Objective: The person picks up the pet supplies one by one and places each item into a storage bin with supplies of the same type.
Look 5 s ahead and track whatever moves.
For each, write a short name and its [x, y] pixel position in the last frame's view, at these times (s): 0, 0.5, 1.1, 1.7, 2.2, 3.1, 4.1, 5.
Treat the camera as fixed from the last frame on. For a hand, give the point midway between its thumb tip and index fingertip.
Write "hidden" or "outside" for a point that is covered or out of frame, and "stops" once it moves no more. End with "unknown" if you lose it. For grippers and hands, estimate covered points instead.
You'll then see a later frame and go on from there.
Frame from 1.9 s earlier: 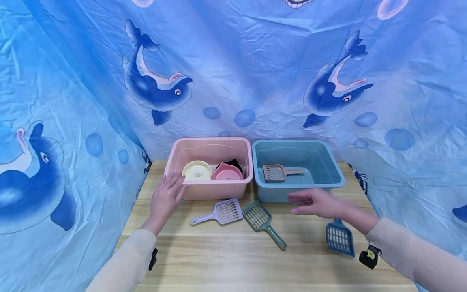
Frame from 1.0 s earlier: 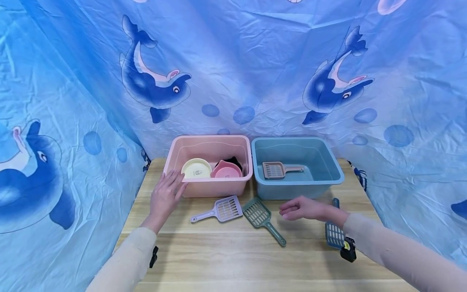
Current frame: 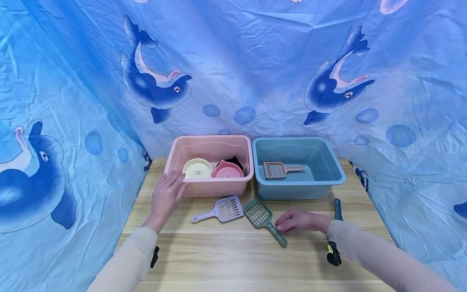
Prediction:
green litter scoop: [263, 220] [263, 220] [262, 220] [266, 221] [268, 222] [272, 205] [286, 156] [282, 172]
right hand: [274, 228] [271, 232] [269, 235] [274, 235] [278, 236] [288, 216] [299, 164] [295, 176]

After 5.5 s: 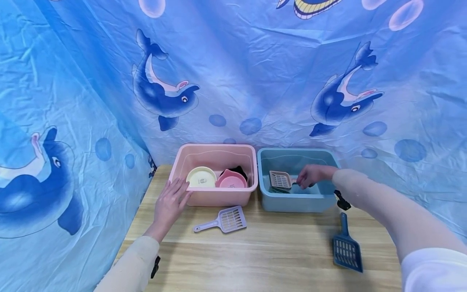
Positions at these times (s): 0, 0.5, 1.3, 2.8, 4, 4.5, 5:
right hand: [297, 187] [301, 182] [325, 179] [360, 224] [348, 229] [341, 228] [338, 230]

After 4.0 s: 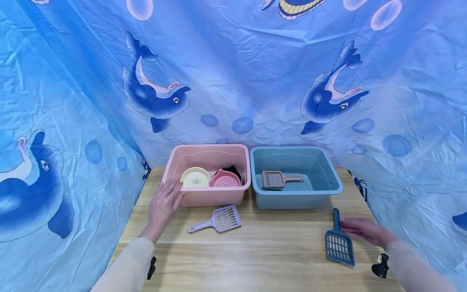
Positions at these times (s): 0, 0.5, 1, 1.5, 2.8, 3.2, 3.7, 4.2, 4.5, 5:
dark blue litter scoop: [339, 240] [337, 240] [337, 242] [339, 243] [352, 211] [330, 182] [308, 160] [301, 171] [298, 175] [295, 185]
right hand: [340, 224] [333, 224] [330, 226] [334, 227] [350, 192] [330, 163] [307, 144] [294, 158] [291, 164] [296, 168]

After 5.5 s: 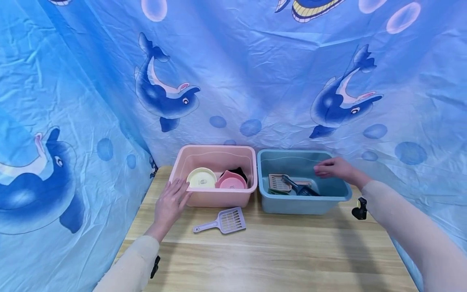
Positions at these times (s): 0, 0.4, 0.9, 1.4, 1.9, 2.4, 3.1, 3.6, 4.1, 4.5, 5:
left hand: [185, 190] [184, 190] [186, 189] [185, 190] [182, 191] [185, 211] [195, 228] [199, 228] [203, 225] [195, 220] [191, 222]
right hand: [313, 168] [321, 170] [332, 184] [334, 195] [330, 197] stops

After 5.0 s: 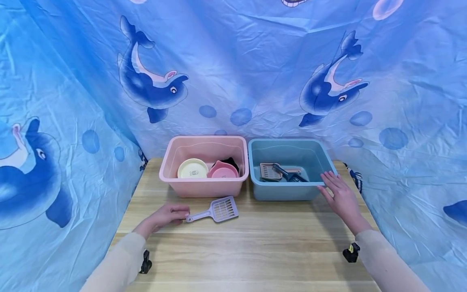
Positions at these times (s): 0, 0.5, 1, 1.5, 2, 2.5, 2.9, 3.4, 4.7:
lavender litter scoop: [216, 211] [217, 211] [218, 211] [223, 215] [231, 207] [255, 167] [271, 157] [280, 166] [270, 174]
left hand: [183, 214] [185, 217] [189, 219] [193, 215] [199, 199] [223, 155] [244, 141] [260, 149] [243, 139]

